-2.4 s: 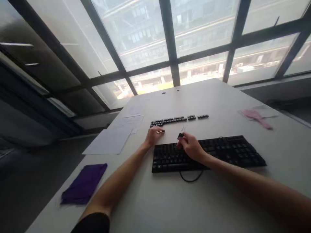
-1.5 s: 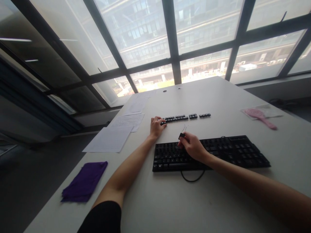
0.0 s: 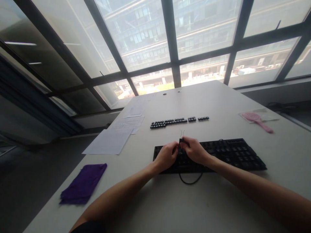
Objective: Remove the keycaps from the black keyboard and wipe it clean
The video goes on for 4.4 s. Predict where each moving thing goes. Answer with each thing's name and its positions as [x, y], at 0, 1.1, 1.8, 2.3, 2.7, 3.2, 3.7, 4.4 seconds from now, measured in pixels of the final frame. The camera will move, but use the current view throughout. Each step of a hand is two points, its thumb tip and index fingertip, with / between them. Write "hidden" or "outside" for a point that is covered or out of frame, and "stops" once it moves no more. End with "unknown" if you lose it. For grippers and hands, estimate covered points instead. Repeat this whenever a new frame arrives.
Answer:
wire keycap puller with black handle: [181, 140] [180, 144] [186, 139] [190, 134] [189, 134] [188, 134] [187, 135] [185, 138]
black keycap: hidden hidden [181, 149] [170, 137] [168, 130] [166, 126] stops
left hand: [177, 148]/[180, 151] [182, 155]/[181, 156] [182, 152]/[182, 148] [172, 140]/[173, 136] [169, 131]/[169, 130] [167, 127]/[168, 126] [167, 126]/[167, 124] [175, 136]/[179, 135]
right hand: [181, 144]/[183, 148] [182, 147]/[183, 152] [184, 141]/[185, 145] [187, 135]/[188, 140] [186, 135]/[186, 140] [185, 136]/[186, 140] [185, 136]/[185, 141] [184, 140]/[185, 144]

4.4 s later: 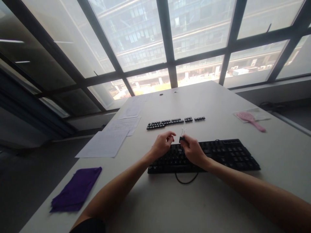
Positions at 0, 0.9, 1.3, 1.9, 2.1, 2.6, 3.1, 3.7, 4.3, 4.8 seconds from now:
wire keycap puller with black handle: [182, 138] [178, 147] [183, 143] [184, 139] [187, 137] [187, 136] [187, 137] [186, 137] [190, 135] [186, 139]
black keycap: hidden hidden hidden [181, 147] [183, 146] [162, 135] [166, 127] stops
left hand: [172, 137]/[176, 136] [178, 153]/[181, 153] [182, 154]/[182, 154] [183, 151]/[182, 144] [183, 151]/[186, 148] [163, 135]/[163, 135] [167, 128]/[168, 127] [166, 126]/[167, 125] [168, 126]/[169, 124] [180, 146]/[184, 147]
right hand: [181, 141]/[182, 145] [181, 151]/[179, 154] [183, 146]/[183, 150] [184, 142]/[183, 144] [185, 138]/[185, 142] [185, 138]/[185, 141] [184, 139]/[185, 143] [183, 139]/[185, 144] [188, 137]/[188, 141] [186, 142]/[187, 147]

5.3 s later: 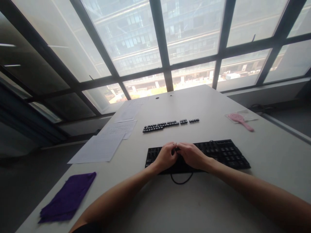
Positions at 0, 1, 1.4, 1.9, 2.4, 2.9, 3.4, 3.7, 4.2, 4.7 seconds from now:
wire keycap puller with black handle: [177, 147] [184, 138] [187, 135] [185, 136] [184, 137] [184, 137] [184, 138] [183, 141] [184, 147] [188, 141]
black keycap: hidden [179, 148] [173, 140] [164, 131] [164, 127] stops
left hand: [176, 152]/[179, 153] [180, 150]/[181, 146] [175, 142]/[174, 140] [165, 133]/[166, 133] [165, 129]/[166, 128] [164, 129]/[165, 127] [176, 143]/[179, 144] [177, 150]/[182, 150] [185, 155]/[183, 154] [185, 152]/[185, 149]
right hand: [180, 151]/[178, 154] [183, 140]/[184, 143] [185, 136]/[185, 140] [183, 138]/[184, 142] [182, 138]/[183, 142] [182, 138]/[183, 142] [184, 140]/[185, 145] [183, 143]/[185, 147] [185, 149]/[186, 154] [188, 144]/[187, 148]

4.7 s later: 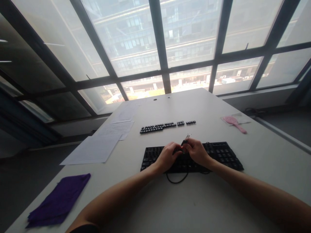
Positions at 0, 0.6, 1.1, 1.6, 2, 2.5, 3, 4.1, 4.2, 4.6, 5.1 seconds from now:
wire keycap puller with black handle: [185, 142] [188, 137] [187, 138] [186, 139] [186, 138] [188, 138] [184, 143] [188, 137] stops
black keycap: [182, 150] [175, 141] [162, 133] [162, 129] [162, 128] [164, 128] [164, 128] [164, 128] [164, 128] hidden hidden
black keycap: hidden hidden hidden hidden hidden hidden hidden [185, 147] [184, 146] [167, 132] [165, 128]
left hand: [181, 152]/[182, 150] [176, 143]/[177, 141] [164, 135]/[163, 135] [165, 130]/[164, 130] [164, 129]/[164, 127] [179, 144]/[183, 143] [180, 152]/[183, 153] [184, 151]/[187, 148] [184, 150]/[187, 148] [168, 133]/[168, 133] [168, 130]/[167, 130]
right hand: [184, 144]/[184, 148] [185, 139]/[186, 141] [185, 139]/[184, 142] [184, 140]/[184, 144] [184, 139]/[185, 144] [187, 140]/[188, 145] [185, 146]/[187, 149] [187, 140]/[188, 143] [187, 139]/[188, 142] [187, 138]/[188, 140] [186, 139]/[187, 144]

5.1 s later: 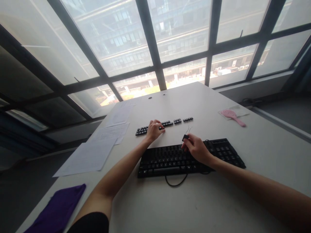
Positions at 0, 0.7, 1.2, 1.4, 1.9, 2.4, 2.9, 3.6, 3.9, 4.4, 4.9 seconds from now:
wire keycap puller with black handle: [186, 137] [185, 137] [186, 139] [184, 140] [188, 145] [191, 137] [193, 134] [193, 135] [196, 132] [193, 137] [188, 147]
black keycap: hidden hidden hidden hidden hidden [188, 147] [168, 133] [165, 127] [165, 127] stops
left hand: [164, 130]/[163, 129] [163, 128]/[163, 127] [181, 150]/[185, 149] [180, 152]/[185, 151] [188, 154]/[187, 153] [188, 153]/[190, 150] [168, 133]/[169, 133] [166, 127]/[167, 127] [168, 131]/[169, 128] [185, 148]/[190, 149] [189, 156]/[191, 155]
right hand: [183, 139]/[184, 144] [183, 139]/[184, 143] [186, 141]/[188, 145] [185, 143]/[187, 147] [189, 147]/[190, 151] [189, 140]/[190, 142] [191, 135]/[190, 138] [190, 136]/[190, 139] [194, 133]/[194, 137] [192, 140]/[193, 145] [192, 151]/[192, 155]

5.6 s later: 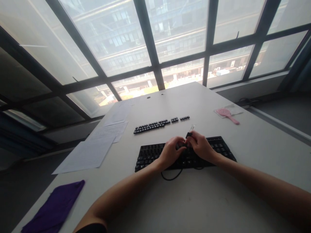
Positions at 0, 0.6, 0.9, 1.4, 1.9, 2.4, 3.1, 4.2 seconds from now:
wire keycap puller with black handle: [189, 135] [191, 132] [191, 132] [191, 132] [189, 135] [189, 136] [191, 141] [196, 136]
black keycap: [185, 144] [169, 123] [167, 125] [166, 123] [169, 123] stops
left hand: [185, 149]/[185, 142] [169, 128]/[169, 126] [168, 127]/[169, 127] [165, 125]/[165, 123] [184, 145]/[189, 145] [184, 147]/[190, 146] [191, 150]/[190, 148] [191, 147]/[192, 145]
right hand: [188, 138]/[188, 141] [188, 134]/[189, 136] [188, 134]/[188, 137] [188, 134]/[189, 136] [190, 137]/[192, 141] [190, 139]/[191, 143] [194, 144]/[192, 147] [195, 139]/[194, 142]

